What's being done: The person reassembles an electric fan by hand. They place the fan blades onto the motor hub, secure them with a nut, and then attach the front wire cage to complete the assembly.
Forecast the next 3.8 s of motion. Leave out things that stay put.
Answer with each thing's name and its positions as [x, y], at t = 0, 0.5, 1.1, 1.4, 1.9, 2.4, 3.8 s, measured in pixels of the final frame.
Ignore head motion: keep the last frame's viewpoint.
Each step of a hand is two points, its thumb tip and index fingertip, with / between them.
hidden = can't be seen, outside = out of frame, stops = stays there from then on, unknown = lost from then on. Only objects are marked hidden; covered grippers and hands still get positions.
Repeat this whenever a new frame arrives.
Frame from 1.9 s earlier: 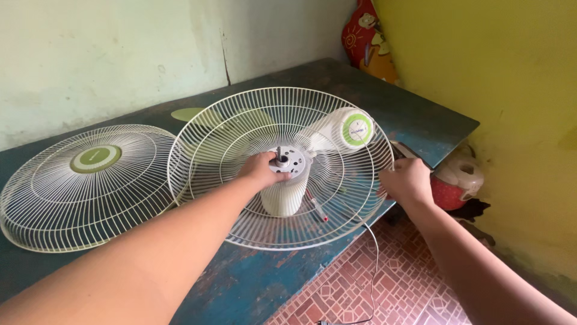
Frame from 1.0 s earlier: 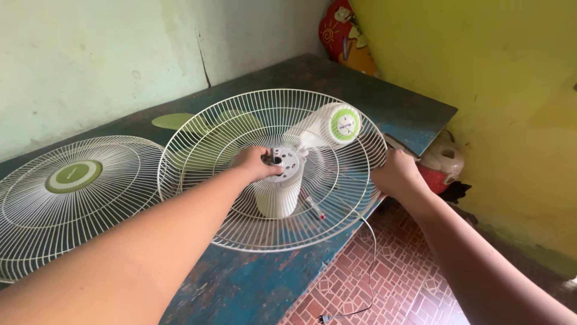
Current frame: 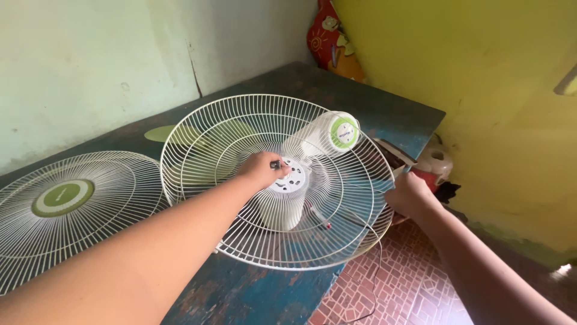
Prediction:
white rear wire cage: [279, 181] [287, 182] [291, 183] [289, 184] [293, 187] [296, 184] [298, 180]
left hand: [288, 174]/[281, 169] [288, 183]/[280, 168] [294, 187]/[279, 173] [292, 185]/[275, 173] [294, 190]/[275, 175] [296, 188]/[275, 174] [297, 187]/[278, 182]
right hand: [388, 196]/[392, 192] [389, 151]/[382, 143] [348, 118]/[341, 101] [361, 138]/[364, 108] [353, 130]/[349, 111] [376, 153]/[368, 116] [360, 128]/[349, 104]

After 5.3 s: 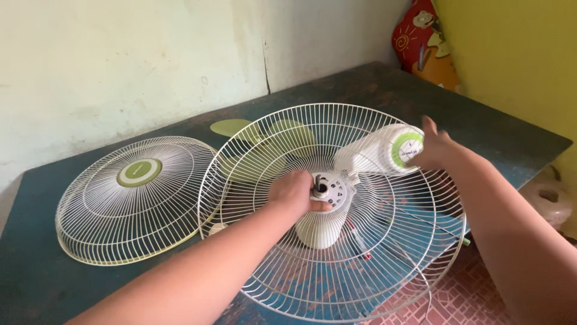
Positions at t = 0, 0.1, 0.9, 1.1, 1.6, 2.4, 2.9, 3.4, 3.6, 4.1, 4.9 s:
white rear wire cage: [331, 205] [330, 206] [325, 210] [325, 211] [317, 210] [318, 194] [313, 189] [310, 194] stops
left hand: [332, 216]/[307, 191] [333, 215]/[308, 188] [301, 224]/[308, 174] [301, 230]/[306, 180] [298, 238]/[291, 190] [294, 208]/[299, 174] [281, 206]/[292, 186] [281, 208]/[291, 186] [278, 188]/[282, 167] [214, 178]/[220, 169] [189, 210]/[194, 198]
right hand: [407, 164]/[423, 113] [427, 178]/[435, 134] [318, 215]/[325, 191] [326, 212]/[324, 188] [330, 214]/[320, 177] [310, 186]/[324, 168] [304, 191]/[318, 168] [323, 192]/[324, 169] [320, 190]/[322, 170] [264, 187]/[262, 169] [243, 209]/[244, 191]

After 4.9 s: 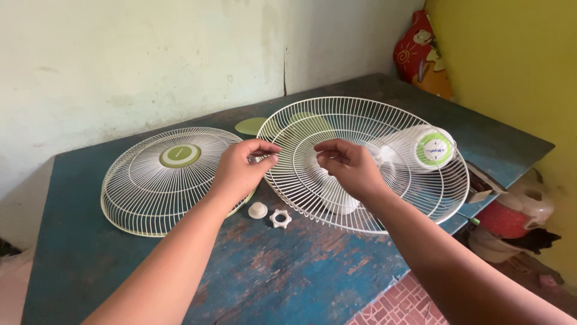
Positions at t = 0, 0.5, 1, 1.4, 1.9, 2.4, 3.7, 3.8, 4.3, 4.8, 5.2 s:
white star-shaped lock nut: [280, 218] [280, 218] [280, 218] [280, 218] [285, 217] [281, 239] [273, 169] [283, 163] [329, 168] [363, 145] [352, 152]
left hand: [276, 160]/[278, 152] [270, 175]/[271, 167] [248, 184]/[251, 179] [257, 213]/[259, 208] [279, 232]/[286, 218] [270, 248]/[274, 240] [249, 168]/[260, 169] [260, 166]/[270, 163] [315, 165]/[322, 158] [303, 153]/[300, 140] [342, 174]/[328, 147]
right hand: [319, 160]/[316, 150] [326, 170]/[323, 160] [289, 192]/[283, 182] [270, 241]/[262, 222] [293, 254]/[288, 236] [299, 256]/[294, 240] [295, 177]/[281, 177] [304, 171]/[292, 170] [345, 160]/[327, 163] [367, 151]/[371, 144] [348, 160]/[361, 135]

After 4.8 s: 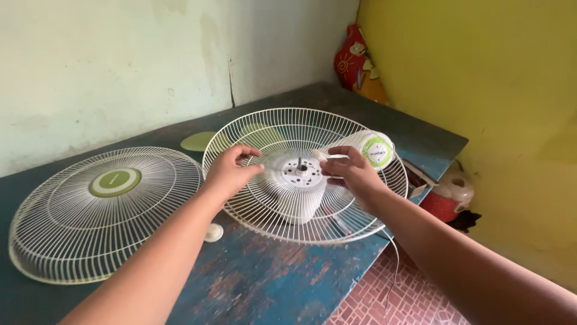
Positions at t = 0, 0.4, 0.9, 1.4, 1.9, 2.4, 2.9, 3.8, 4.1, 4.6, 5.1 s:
white rear wire cage: [305, 174] [309, 173] [310, 177] [310, 183] stops
white fan motor body with mount: [319, 176] [321, 172] [322, 168] [325, 165] [330, 168] stops
white star-shaped lock nut: [320, 156] [309, 162] [306, 164] [307, 169] stops
left hand: [262, 170]/[257, 156] [302, 186]/[286, 159] [317, 194]/[287, 161] [317, 200]/[289, 166] [317, 205]/[297, 164] [317, 204]/[296, 167] stops
right hand: [324, 162]/[327, 154] [307, 171]/[316, 145] [308, 178]/[308, 157] [302, 184]/[310, 164] [309, 187]/[315, 169] [312, 184]/[312, 161] [309, 183]/[313, 159] [309, 186]/[316, 167] [313, 185]/[311, 163] stops

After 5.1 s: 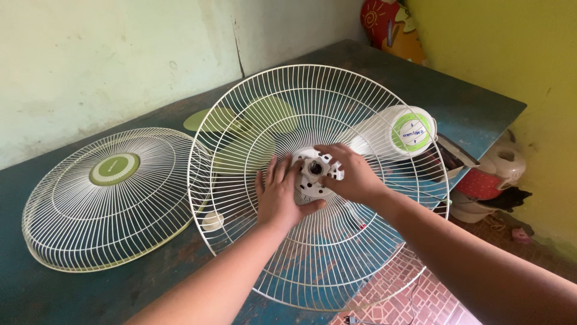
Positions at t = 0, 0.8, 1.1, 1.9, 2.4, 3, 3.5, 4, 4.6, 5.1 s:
right hand: [321, 184]/[317, 151] [317, 182]/[314, 154] [314, 181]/[329, 165] [317, 190]/[322, 151] [321, 187]/[329, 145] [322, 187]/[322, 150] [313, 184]/[320, 154] [320, 186]/[320, 150] [312, 184]/[330, 163] [320, 189]/[319, 160]

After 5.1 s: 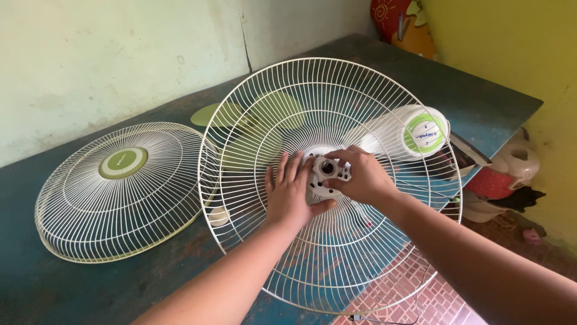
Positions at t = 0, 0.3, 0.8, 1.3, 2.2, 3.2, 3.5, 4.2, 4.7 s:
left hand: [339, 205]/[308, 158] [338, 206]/[308, 158] [337, 207]/[306, 161] [338, 208]/[309, 162] [339, 207]/[308, 161] [338, 207]/[305, 161] [338, 206]/[307, 160] [322, 200]/[325, 162] [322, 199]/[325, 161]
right hand: [328, 188]/[327, 159] [321, 184]/[329, 157] [330, 188]/[321, 156] [326, 188]/[320, 154] [326, 187]/[331, 160] [323, 188]/[322, 152] [329, 188]/[316, 160] [325, 185]/[320, 158] [322, 182]/[323, 155]

